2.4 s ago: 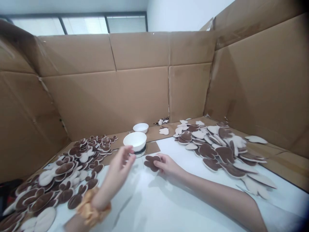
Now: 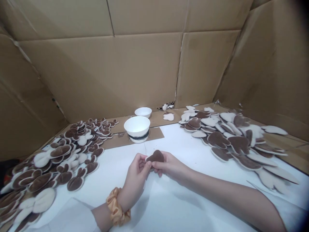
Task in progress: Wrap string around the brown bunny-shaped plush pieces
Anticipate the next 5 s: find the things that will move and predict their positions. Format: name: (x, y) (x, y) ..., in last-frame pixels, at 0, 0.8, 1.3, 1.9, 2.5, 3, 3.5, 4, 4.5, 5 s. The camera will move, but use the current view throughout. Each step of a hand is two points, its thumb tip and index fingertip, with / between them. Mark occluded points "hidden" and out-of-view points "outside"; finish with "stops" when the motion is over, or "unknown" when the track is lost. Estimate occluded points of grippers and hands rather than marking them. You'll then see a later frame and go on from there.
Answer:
brown and white bunny-shaped plush piece: (155, 158) (155, 162) (155, 162) (158, 162) (157, 161) (156, 162) (154, 165) (153, 166) stops
left hand: (152, 160)/(150, 163) (150, 161)/(146, 167) (150, 161)/(146, 165) (156, 167)/(158, 158) (155, 164)/(157, 160) (154, 164)/(155, 168) (151, 165)/(152, 169) (150, 167)/(154, 169) (148, 170)/(153, 170) (146, 168)/(151, 172)
right hand: (153, 165)/(149, 163) (159, 163)/(148, 163) (160, 163)/(148, 164) (158, 162)/(152, 165) (158, 164)/(153, 166) (158, 166)/(158, 167) (158, 163)/(154, 159) (158, 165)/(156, 171) (152, 166)/(148, 172) (158, 168)/(158, 174)

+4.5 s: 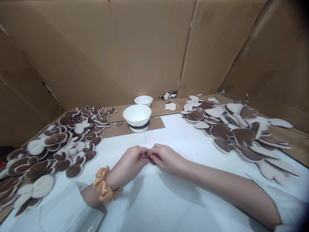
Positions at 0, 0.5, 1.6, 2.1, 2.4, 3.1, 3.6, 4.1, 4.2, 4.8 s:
brown and white bunny-shaped plush piece: (151, 157) (153, 157) (156, 154) (156, 151) (156, 151) (156, 151) (155, 151) (155, 152) stops
left hand: (148, 159)/(154, 160) (146, 158)/(152, 162) (154, 156)/(156, 157) (153, 153)/(153, 155) (152, 154)/(152, 155) stops
right hand: (153, 156)/(149, 161) (158, 158)/(158, 163) (159, 158)/(162, 157) (160, 152)/(160, 152) (158, 154)/(157, 151) (159, 150)/(160, 149) (157, 154)/(156, 150) (158, 152)/(157, 151) (158, 152)/(156, 152) (156, 152)/(158, 154)

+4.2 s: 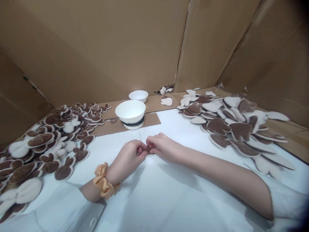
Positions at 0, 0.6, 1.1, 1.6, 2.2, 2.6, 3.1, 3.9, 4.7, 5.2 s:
brown and white bunny-shaped plush piece: (149, 150) (148, 151) (147, 151) (148, 151) (147, 151) (148, 153) (149, 152) (147, 151) (150, 150) (156, 137)
left hand: (144, 152)/(146, 153) (144, 152)/(143, 155) (143, 153)/(146, 152) (143, 152)/(145, 153) (142, 150)/(144, 152) (143, 153)/(145, 155) (145, 153)/(144, 155) (144, 153)/(146, 153) (138, 132)/(135, 135) (135, 144)/(136, 147)
right hand: (152, 150)/(150, 150) (150, 150)/(152, 152) (151, 151)/(151, 152) (150, 151)/(151, 152) (149, 148)/(150, 149) (150, 150)/(150, 154) (152, 144)/(149, 143) (152, 153)/(149, 153) (157, 149)/(156, 153) (160, 139)/(159, 142)

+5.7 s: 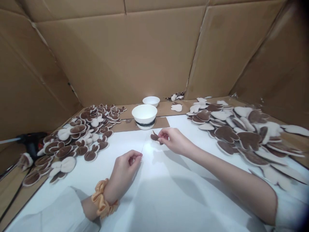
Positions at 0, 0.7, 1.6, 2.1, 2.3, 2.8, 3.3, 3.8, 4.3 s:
brown and white bunny-shaped plush piece: (156, 137) (146, 151) (142, 156) (148, 145) (147, 147) (143, 155) (150, 141) (144, 152) (146, 146)
large white bowl with dark band: (144, 116) (144, 116) (144, 116) (144, 120) (143, 121) (143, 121) (142, 122) (140, 124) (140, 124)
thin string: (143, 146) (149, 138) (149, 139) (152, 134) (152, 135) (149, 138) (148, 148) hidden hidden
left hand: (140, 157)/(142, 158) (142, 162)/(146, 161) (141, 149)/(143, 152) (143, 154)/(148, 154) (142, 150)/(147, 148) (144, 145)/(144, 149) (144, 150)/(146, 153) (140, 145)/(143, 149) (147, 150)/(146, 152)
right hand: (160, 139)/(160, 142) (152, 151)/(151, 154) (147, 155)/(146, 156) (154, 145)/(153, 147) (152, 147)/(152, 150) (148, 153)/(149, 154) (154, 141)/(153, 144) (150, 151)/(150, 152) (152, 145)/(150, 146)

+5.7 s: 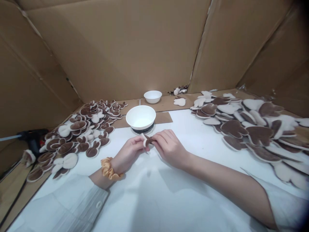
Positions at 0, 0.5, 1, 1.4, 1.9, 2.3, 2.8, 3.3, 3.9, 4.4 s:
brown and white bunny-shaped plush piece: (149, 142) (154, 138) (169, 135) (165, 142) (164, 150) (169, 134) (165, 132) (165, 138) stops
left hand: (148, 145)/(149, 145) (146, 141)/(147, 136) (161, 138)/(163, 138) (162, 140)/(162, 144) (163, 138)/(165, 143) (160, 138)/(164, 138) (160, 137)/(163, 137) (160, 140)/(163, 140) (155, 135)/(159, 137) (162, 137)/(163, 141)
right hand: (154, 142)/(153, 143) (159, 139)/(158, 142) (168, 137)/(169, 138) (167, 142)/(166, 144) (171, 149)/(172, 155) (173, 135)/(172, 138) (168, 135)/(167, 134) (163, 141)/(166, 142) (167, 137)/(168, 141) (166, 135)/(164, 132)

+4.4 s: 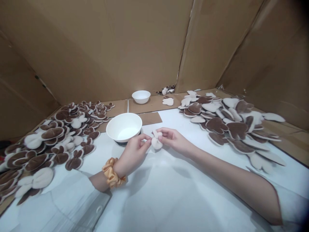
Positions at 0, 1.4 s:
left hand: (152, 140)/(153, 144) (152, 147)/(153, 151)
right hand: (156, 137)/(154, 134) (154, 146)/(152, 138)

